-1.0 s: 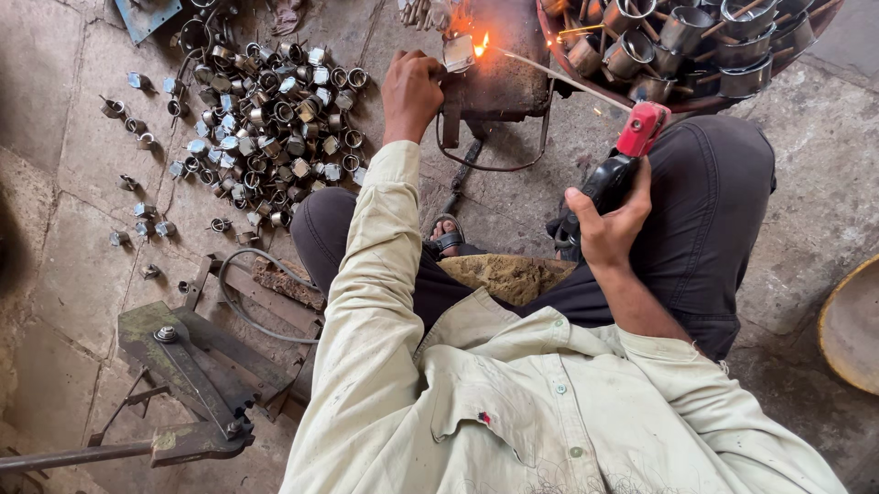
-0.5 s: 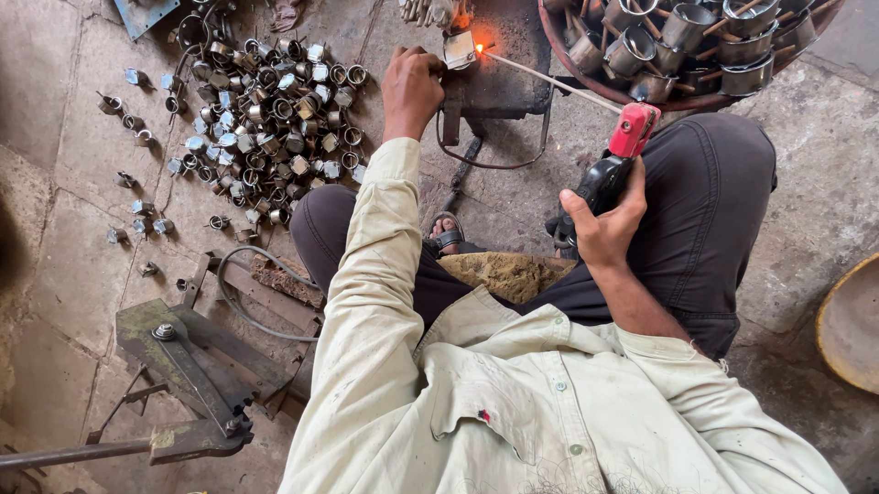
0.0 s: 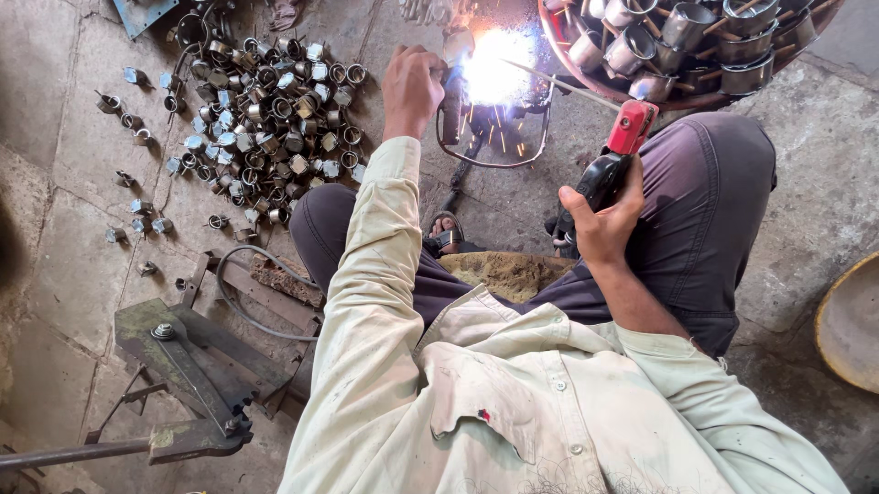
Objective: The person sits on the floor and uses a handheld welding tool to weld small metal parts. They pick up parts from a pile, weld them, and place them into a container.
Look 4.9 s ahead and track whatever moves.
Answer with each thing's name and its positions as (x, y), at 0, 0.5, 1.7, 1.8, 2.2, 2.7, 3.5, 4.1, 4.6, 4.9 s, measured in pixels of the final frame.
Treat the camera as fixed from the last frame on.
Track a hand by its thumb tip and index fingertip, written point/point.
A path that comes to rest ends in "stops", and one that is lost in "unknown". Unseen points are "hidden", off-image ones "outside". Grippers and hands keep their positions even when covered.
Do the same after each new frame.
red and black welding electrode holder with rod: (614, 163) (622, 164) (821, 179) (825, 181) (840, 188) (837, 192) (631, 180) (612, 173) (577, 177) (573, 179)
left hand: (436, 71)/(442, 70) (430, 75)/(442, 68) (549, 63)/(565, 30) (608, 62)/(628, 22) outside unknown
right hand: (566, 191)/(605, 152) (572, 191)/(623, 147) (763, 188)/(857, 154) (766, 188)/(857, 156) (789, 191)/(872, 161) (790, 191)/(867, 159) (577, 203)/(641, 152) (563, 195)/(616, 154) (533, 201)/(583, 156) (531, 200)/(582, 153)

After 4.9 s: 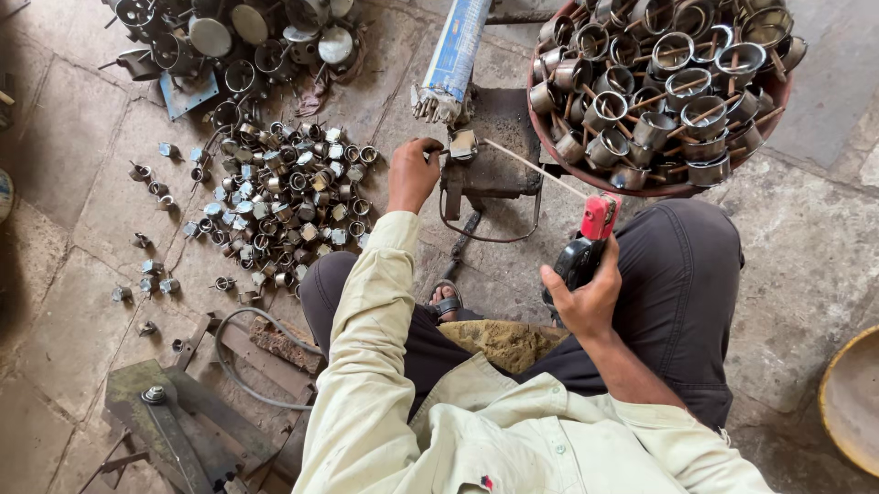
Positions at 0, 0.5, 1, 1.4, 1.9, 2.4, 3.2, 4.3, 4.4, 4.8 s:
red and black welding electrode holder with rod: (584, 250) (588, 249) (580, 246) (581, 246) (576, 242) (588, 235) (599, 230) (614, 233) (616, 233) (625, 238)
right hand: (545, 267)/(591, 227) (549, 266)/(592, 227) (541, 263)/(584, 223) (541, 263)/(591, 219) (537, 261)/(586, 218) (549, 257)/(590, 219) (564, 248)/(588, 227) (573, 248)/(611, 218) (575, 249)/(615, 218) (581, 254)/(630, 218)

